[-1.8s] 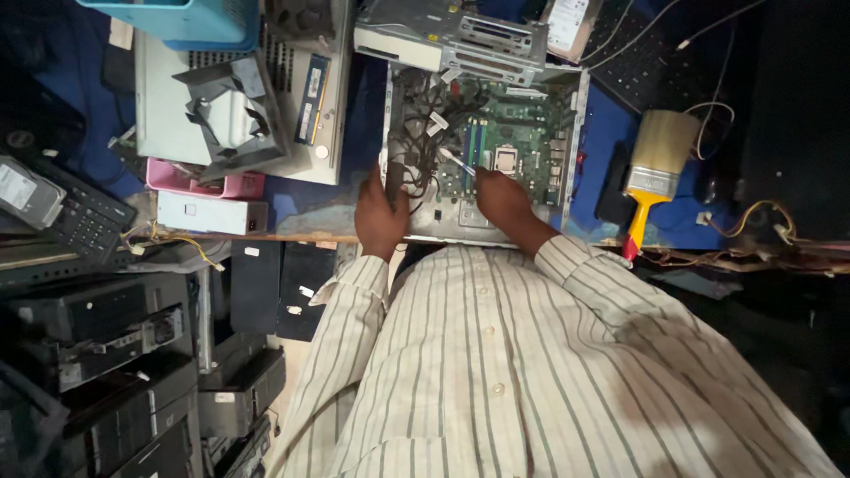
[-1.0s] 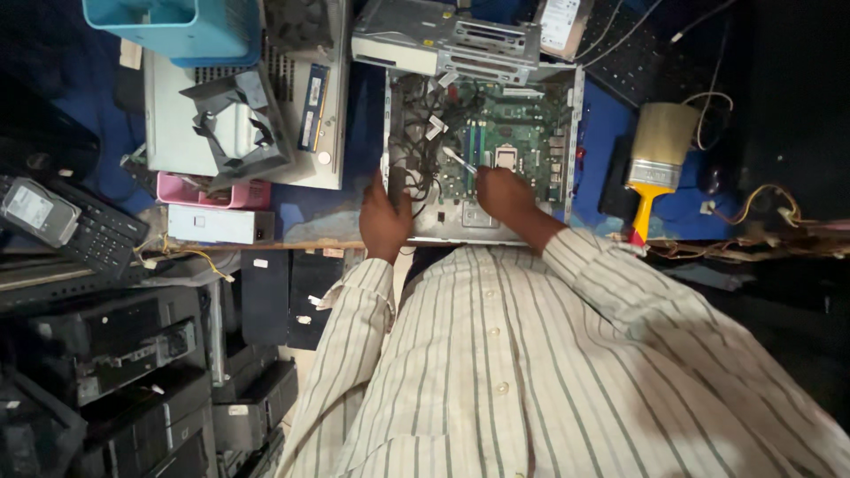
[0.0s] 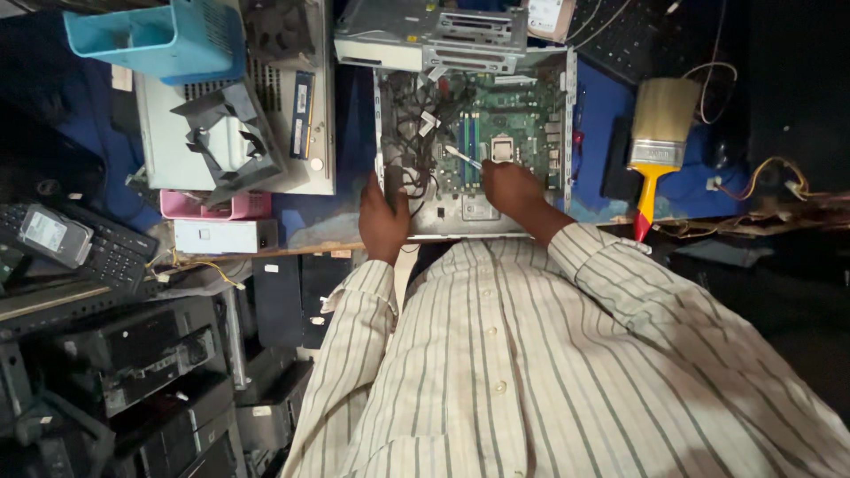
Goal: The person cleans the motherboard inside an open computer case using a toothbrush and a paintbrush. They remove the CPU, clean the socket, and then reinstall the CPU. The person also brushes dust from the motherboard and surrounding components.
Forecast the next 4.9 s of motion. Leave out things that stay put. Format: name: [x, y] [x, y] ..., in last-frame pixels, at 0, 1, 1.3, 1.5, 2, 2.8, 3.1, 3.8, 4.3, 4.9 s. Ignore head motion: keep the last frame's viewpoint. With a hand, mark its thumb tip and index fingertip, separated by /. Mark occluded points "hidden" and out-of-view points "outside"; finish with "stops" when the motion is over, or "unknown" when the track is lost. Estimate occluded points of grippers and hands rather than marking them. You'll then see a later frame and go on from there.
white toothbrush: [475, 165] [515, 174] [528, 193] [505, 202] [533, 198] [543, 172] [540, 162] [525, 144] [509, 116] [518, 99]
right hand: [487, 176]/[490, 178] [530, 194]/[530, 193] [537, 210]/[534, 200] [514, 217]/[511, 202] [535, 211]/[538, 212] [537, 200]/[545, 185] [543, 179]/[547, 177] [532, 164]/[531, 159] [518, 137]/[517, 133] [509, 114]/[517, 115]

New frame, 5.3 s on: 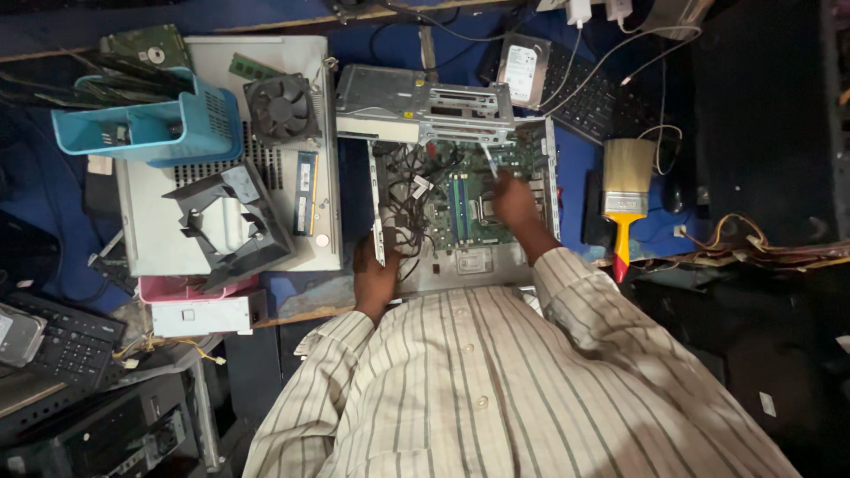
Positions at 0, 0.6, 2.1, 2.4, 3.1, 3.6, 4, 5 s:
white toothbrush: [493, 167] [503, 168] [512, 170] [506, 172] [474, 185] [469, 188] [504, 211] [506, 213]
left hand: [397, 252]/[383, 233] [396, 250]/[372, 231] [391, 252]/[378, 235] [392, 249]/[369, 231] [393, 246]/[369, 231] [453, 263]/[451, 237] [451, 191]/[454, 174] [419, 191]/[419, 162]
right hand: [502, 179]/[500, 176] [508, 190]/[509, 173] [506, 191]/[511, 183] [505, 198]/[508, 186] [481, 195]/[473, 181] [477, 196]/[469, 191] [511, 228]/[511, 214] [515, 232]/[508, 223]

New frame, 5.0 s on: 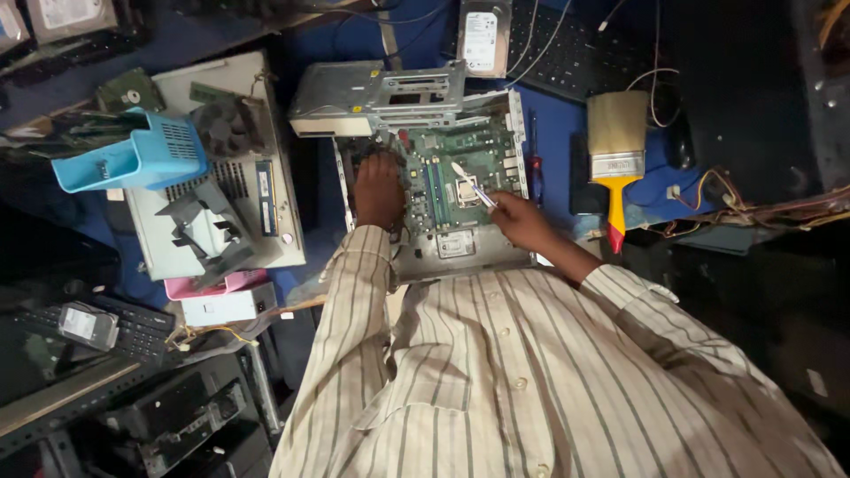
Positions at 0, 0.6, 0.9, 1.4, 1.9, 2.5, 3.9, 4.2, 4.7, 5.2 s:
white toothbrush: [482, 195] [471, 205] [470, 205] [467, 207] [467, 205] [462, 193] [425, 161] [430, 202] [437, 219] [460, 225]
left hand: [396, 183]/[392, 155] [401, 191]/[390, 160] [404, 190]/[391, 160] [402, 190]/[386, 169] [404, 207]/[398, 174] [379, 248]/[345, 229] [376, 251]/[335, 237] [372, 253]/[331, 238] [376, 264]/[330, 241] [368, 274]/[330, 239]
right hand: [493, 214]/[486, 205] [483, 220]/[475, 208] [482, 220]/[473, 206] [480, 223]/[472, 211] [478, 220]/[473, 210] [476, 208]/[471, 196] [444, 177]/[442, 170] [450, 216]/[447, 205] [455, 228]/[447, 216] [472, 241]/[475, 238]

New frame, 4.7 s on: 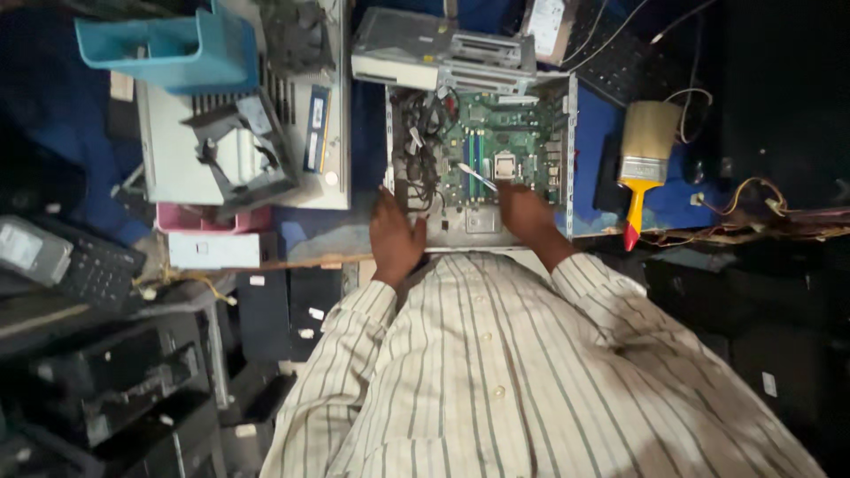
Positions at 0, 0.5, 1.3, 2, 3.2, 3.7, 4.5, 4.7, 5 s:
white toothbrush: [487, 183] [507, 193] [619, 199] [615, 162] [604, 165] stops
left hand: [422, 219]/[379, 187] [412, 227]/[380, 185] [405, 230]/[384, 179] [414, 237]/[389, 197] [499, 152]/[488, 144] [507, 154]/[488, 139] [515, 168]/[514, 160] [516, 183]/[516, 182] [508, 204]/[517, 198]
right hand: [505, 194]/[496, 182] [517, 211]/[518, 208] [605, 222]/[607, 215] [602, 186]/[619, 175] [564, 241]/[579, 198] [566, 240]/[572, 200] [571, 237]/[570, 209] [568, 238]/[566, 215] [567, 242]/[567, 218]

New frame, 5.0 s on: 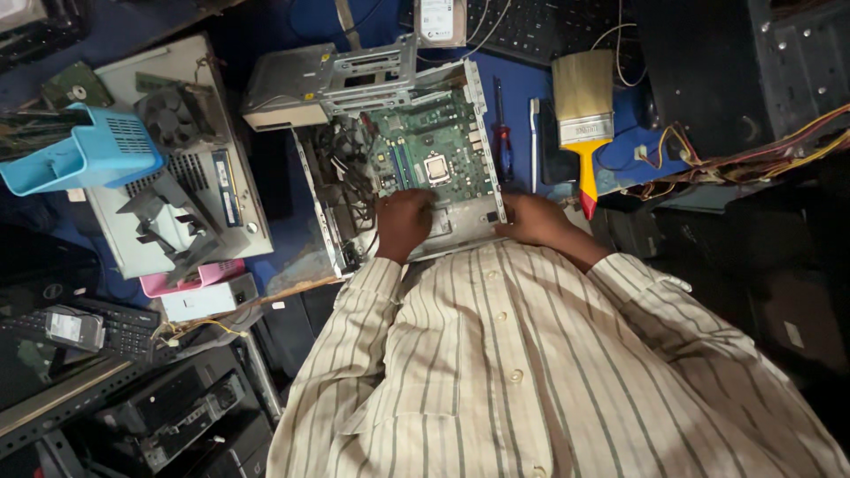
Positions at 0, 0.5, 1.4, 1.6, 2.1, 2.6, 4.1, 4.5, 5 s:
square CPU chip: [436, 167] [436, 167] [436, 167] [436, 167] [436, 167] [436, 167] [442, 168] [400, 193] [364, 243]
left hand: [426, 210]/[434, 202] [431, 205]/[433, 201] [440, 224]/[432, 201] [424, 221]/[420, 203] [360, 243]/[355, 230] [357, 245]/[357, 229] [356, 250]/[355, 237] [352, 249]/[352, 234] [328, 254]/[338, 240]
right hand: [497, 232]/[495, 207] [497, 233]/[495, 207] [495, 229]/[495, 205] [493, 229]/[494, 200] [453, 201]/[452, 191] [438, 182]/[440, 174] [444, 171]/[449, 158] [405, 203]/[411, 190] [377, 249]/[373, 234]

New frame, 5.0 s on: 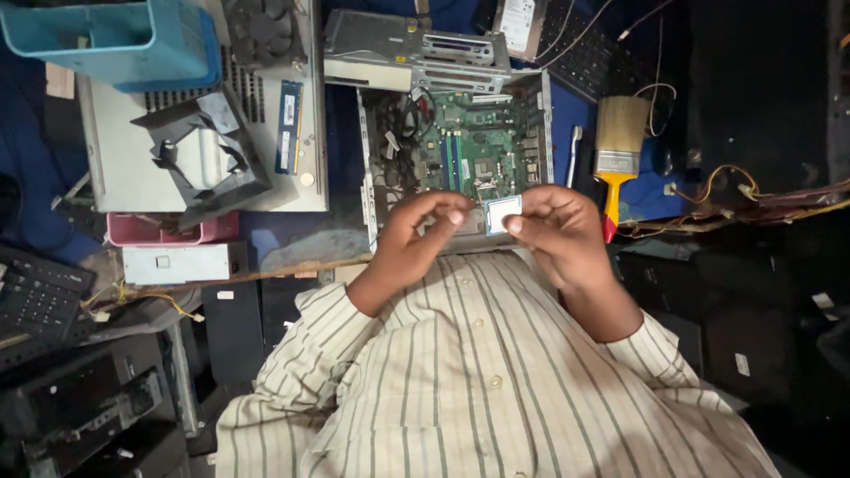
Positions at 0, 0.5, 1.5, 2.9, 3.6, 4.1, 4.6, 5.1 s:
square CPU chip: [503, 214] [490, 218] [489, 224] [503, 247] [518, 245] [522, 228] [549, 208] [547, 212]
left hand: [459, 219]/[465, 207] [474, 227]/[474, 215] [474, 232]/[471, 219] [487, 256]/[485, 245] [506, 250]/[502, 237] [511, 230]/[506, 219] [545, 234]/[544, 193] [545, 225]/[545, 194]
right hand: [517, 223]/[516, 206] [537, 201]/[516, 211] [516, 227]/[506, 219] [520, 237]/[518, 230] [520, 258]/[522, 247] [531, 251]/[532, 238] [551, 226]/[566, 218] [587, 221]/[604, 202]

